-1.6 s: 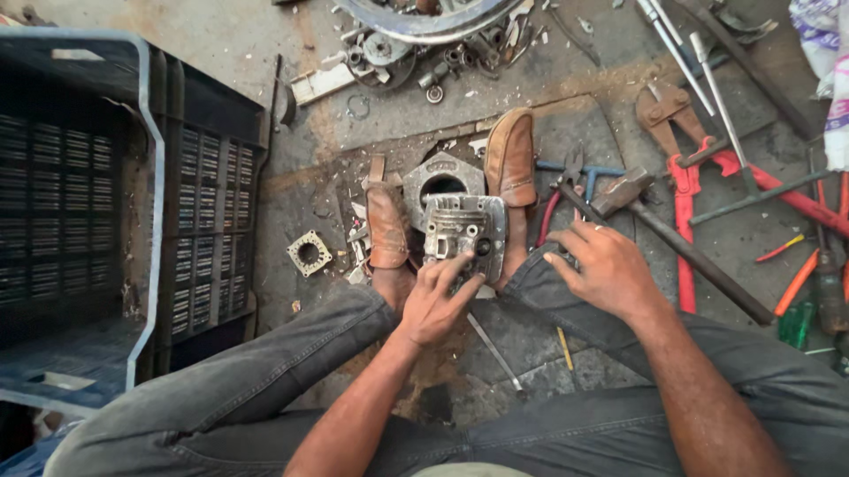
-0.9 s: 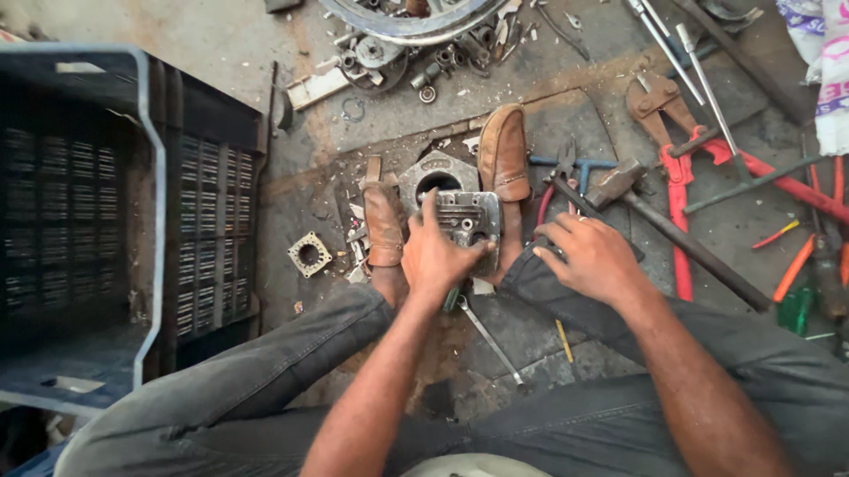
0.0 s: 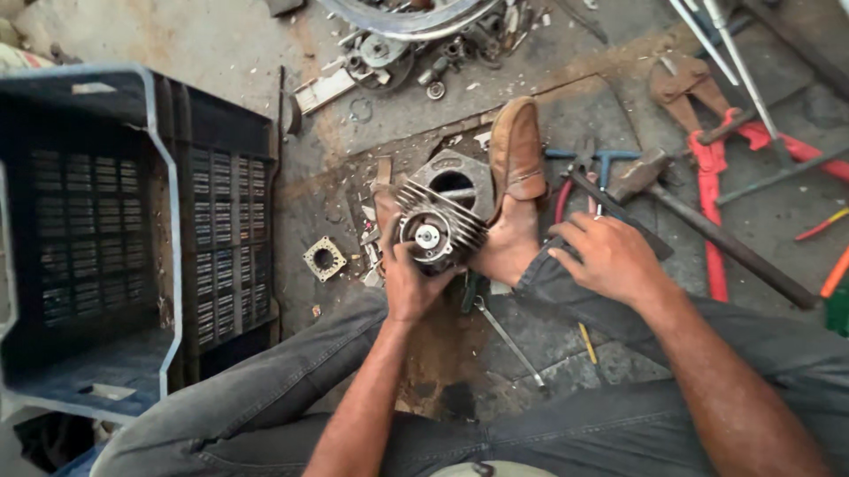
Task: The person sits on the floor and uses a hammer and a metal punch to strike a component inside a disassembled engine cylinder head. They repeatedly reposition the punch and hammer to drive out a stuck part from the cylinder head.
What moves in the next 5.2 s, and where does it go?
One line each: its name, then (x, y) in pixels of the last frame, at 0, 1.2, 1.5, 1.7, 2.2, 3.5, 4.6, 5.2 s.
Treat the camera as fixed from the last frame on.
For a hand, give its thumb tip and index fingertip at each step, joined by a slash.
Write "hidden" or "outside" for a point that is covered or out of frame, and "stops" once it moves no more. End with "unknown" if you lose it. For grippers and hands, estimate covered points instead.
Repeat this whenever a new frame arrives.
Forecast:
finned metal cylinder head: (435, 231) (462, 179) (461, 175) (455, 177) (439, 176) stops
silver combination wrench: (511, 343) (511, 343) (511, 343) (511, 343) (511, 343) (511, 343) (500, 337) (487, 359)
left hand: (461, 267)/(414, 241) (465, 239)/(431, 171) (453, 227)/(445, 147) (445, 217)/(443, 149) (459, 213)/(409, 176) (432, 197)/(398, 204) (492, 317)/(470, 316) (488, 338)/(471, 324)
right hand: (552, 256)/(554, 232) (555, 252)/(559, 230) (551, 253)/(556, 231) (552, 251)/(559, 229) (553, 253)/(560, 230) (558, 251)/(561, 230) (565, 254)/(574, 230) (604, 247)/(610, 225)

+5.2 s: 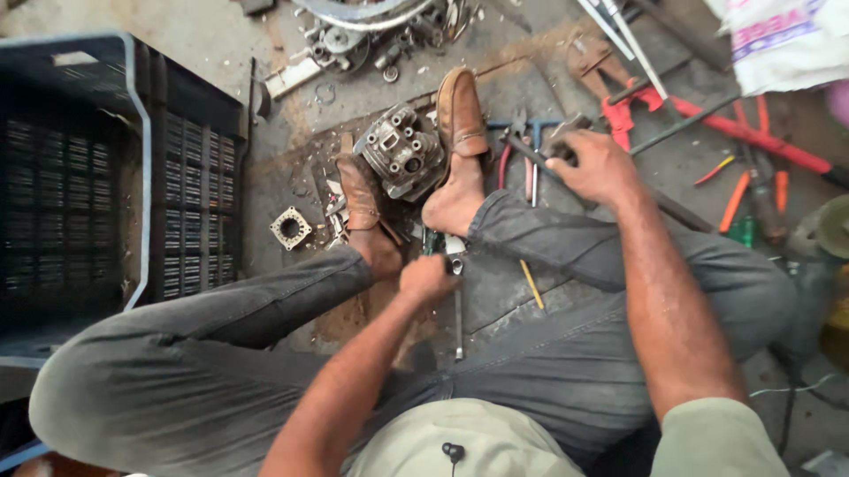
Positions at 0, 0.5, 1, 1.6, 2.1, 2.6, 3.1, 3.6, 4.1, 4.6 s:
silver combination wrench: (459, 313) (461, 310) (461, 310) (461, 310) (461, 310) (473, 291) (466, 291) (462, 237) (467, 218) (466, 220)
green-handled screwdriver: (432, 238) (432, 238) (432, 238) (427, 230) (451, 230) (475, 228) stops
left hand: (459, 279)/(444, 271) (409, 239)/(388, 232) (403, 244)/(384, 233) (422, 250)/(414, 244) (456, 254)/(439, 245) (473, 289)/(456, 283) (460, 268)/(452, 266) (450, 230)/(455, 234) (461, 222)/(468, 226) (442, 220)/(445, 206)
right hand: (551, 165)/(556, 148) (574, 198)/(581, 170) (564, 181)/(573, 156) (514, 183)/(525, 173) (486, 172)/(501, 162) (490, 224)/(477, 210) (531, 201)/(538, 195) (539, 204)/(540, 205) (542, 210)/(545, 207) (534, 213)/(541, 208)

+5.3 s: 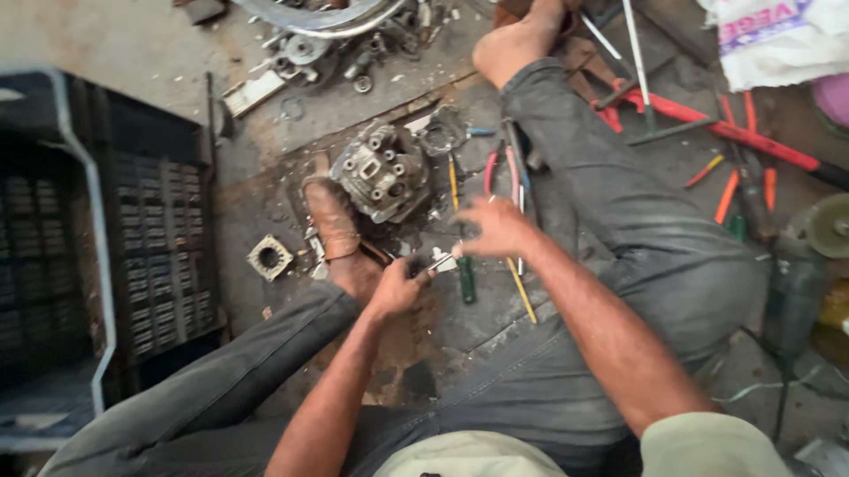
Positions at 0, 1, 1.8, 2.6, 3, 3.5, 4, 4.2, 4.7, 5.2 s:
silver combination wrench: (431, 266) (421, 223) (418, 241) (398, 225) (399, 221) stops
heavy hammer with dark handle: hidden hidden hidden hidden hidden hidden (543, 171) (544, 175) (554, 180) (575, 192)
left hand: (432, 272)/(430, 263) (423, 222)/(422, 215) (425, 265)/(413, 254) (399, 240)/(403, 246) (400, 237)/(407, 246) stops
right hand: (459, 253)/(457, 220) (442, 254)/(439, 230) (426, 254)/(415, 246) (438, 223)/(433, 188) (459, 205)/(462, 173) (509, 187)/(522, 173) (521, 191)/(532, 181) (512, 181)/(526, 181) (527, 169)/(555, 162) (563, 180)/(586, 165)

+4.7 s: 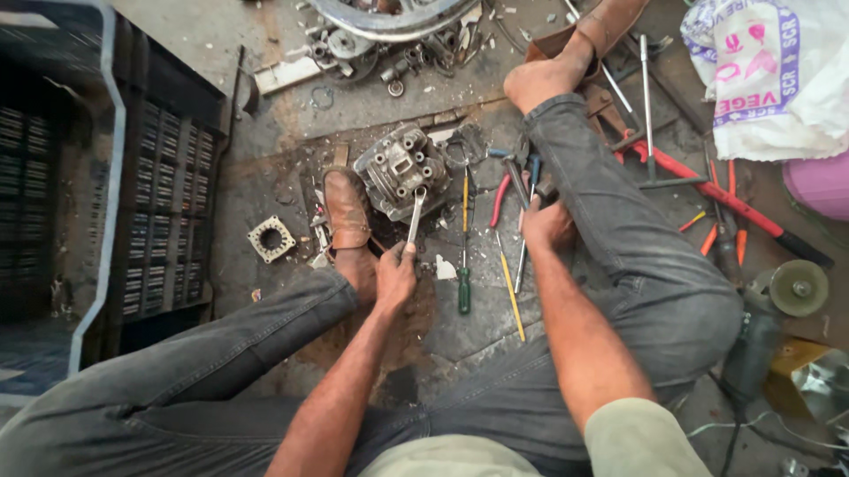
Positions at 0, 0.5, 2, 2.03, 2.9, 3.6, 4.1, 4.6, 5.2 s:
silver combination wrench: (413, 231) (413, 225) (424, 230) (428, 230) (436, 224) (447, 218) stops
heavy hammer with dark handle: (557, 215) (574, 229) (532, 350) (536, 351) (517, 339) (497, 246) (482, 239) (508, 229) (467, 252)
left hand: (411, 244)/(416, 252) (410, 238)/(411, 250) (420, 241)/(417, 241) (423, 241)/(420, 241) (431, 237)/(431, 234) (444, 234)/(444, 236) (438, 226)/(442, 231) stops
right hand: (533, 200)/(559, 199) (565, 217)/(588, 206) (514, 337)/(514, 333) (518, 340)/(517, 335) (500, 318)/(503, 320) (491, 213)/(492, 214) (483, 221)/(490, 203) (508, 221)/(502, 221) (469, 227)/(463, 238)

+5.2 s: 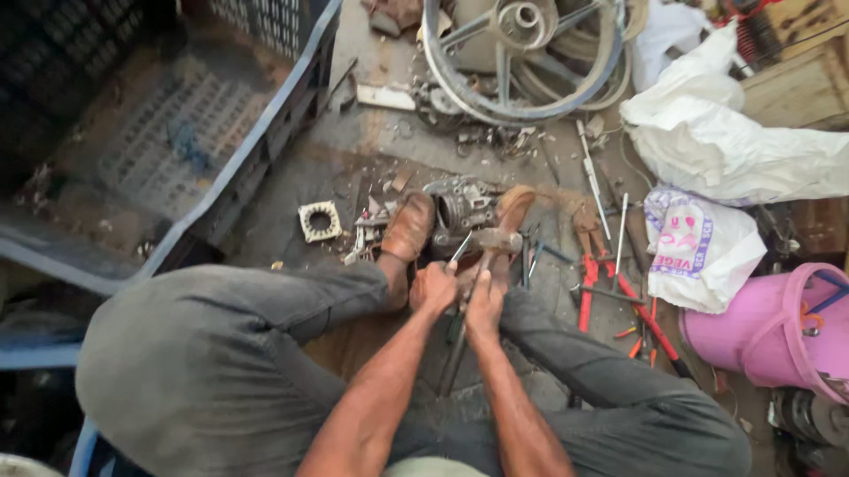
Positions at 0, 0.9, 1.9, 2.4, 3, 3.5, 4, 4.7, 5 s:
finned metal cylinder head: (464, 215) (464, 215) (464, 215) (464, 215) (464, 215) (464, 215) (464, 215) (464, 215) (462, 168)
silver combination wrench: (456, 257) (455, 251) (455, 245) (450, 242) (456, 241) (452, 239) (448, 250) (444, 248) (427, 243)
heavy hammer with dark handle: (476, 291) (487, 304) (511, 287) (518, 263) (515, 274) (519, 265) (507, 282) (525, 286) (535, 280)
left hand: (453, 264)/(445, 270) (451, 262)/(440, 267) (450, 253)/(446, 259) (443, 257)/(436, 265) (452, 258)/(442, 264) (447, 254)/(438, 263) (441, 262)/(437, 270) (438, 265)/(438, 283) (427, 257)/(424, 278)
right hand: (490, 273)/(475, 280) (498, 265)/(482, 285) (531, 272)/(510, 276) (540, 261)/(527, 271) (530, 267)/(508, 269) (534, 254)/(510, 263) (525, 257)/(508, 265) (519, 248)/(548, 242) (463, 203)/(472, 196)

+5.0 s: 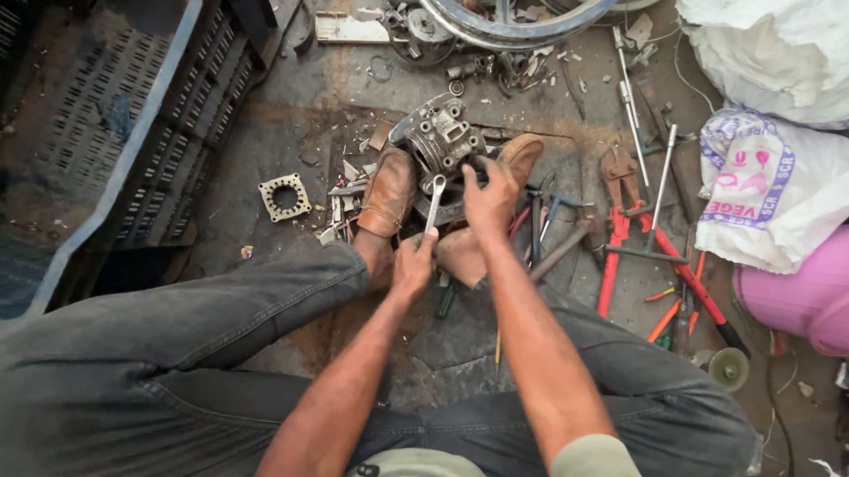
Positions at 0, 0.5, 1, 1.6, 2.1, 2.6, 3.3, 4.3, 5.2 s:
finned metal cylinder head: (442, 138) (438, 137) (445, 139) (447, 148) (439, 133) (437, 127) (450, 177) stops
silver combination wrench: (432, 212) (432, 213) (425, 95) (448, 102) (440, 87) (428, 86) (449, 134) (444, 227) (438, 227)
heavy hammer with dark handle: (570, 245) (570, 245) (570, 245) (570, 245) (570, 245) (570, 245) (570, 245) (549, 250) (554, 267)
left hand: (433, 230)/(433, 252) (437, 229)/(433, 245) (449, 139)/(413, 117) (462, 140)/(433, 119) (454, 102)/(427, 101) (448, 88)/(431, 90) (463, 165)/(432, 139) (431, 242)/(424, 243) (425, 241)/(418, 246)
right hand: (467, 166)/(478, 156) (466, 157)/(473, 165) (467, 166)/(472, 174) (476, 174)/(487, 165) (467, 159)/(482, 135) (466, 153)/(482, 129) (482, 197)/(485, 175) (565, 254)/(590, 258) (516, 280)/(520, 276)

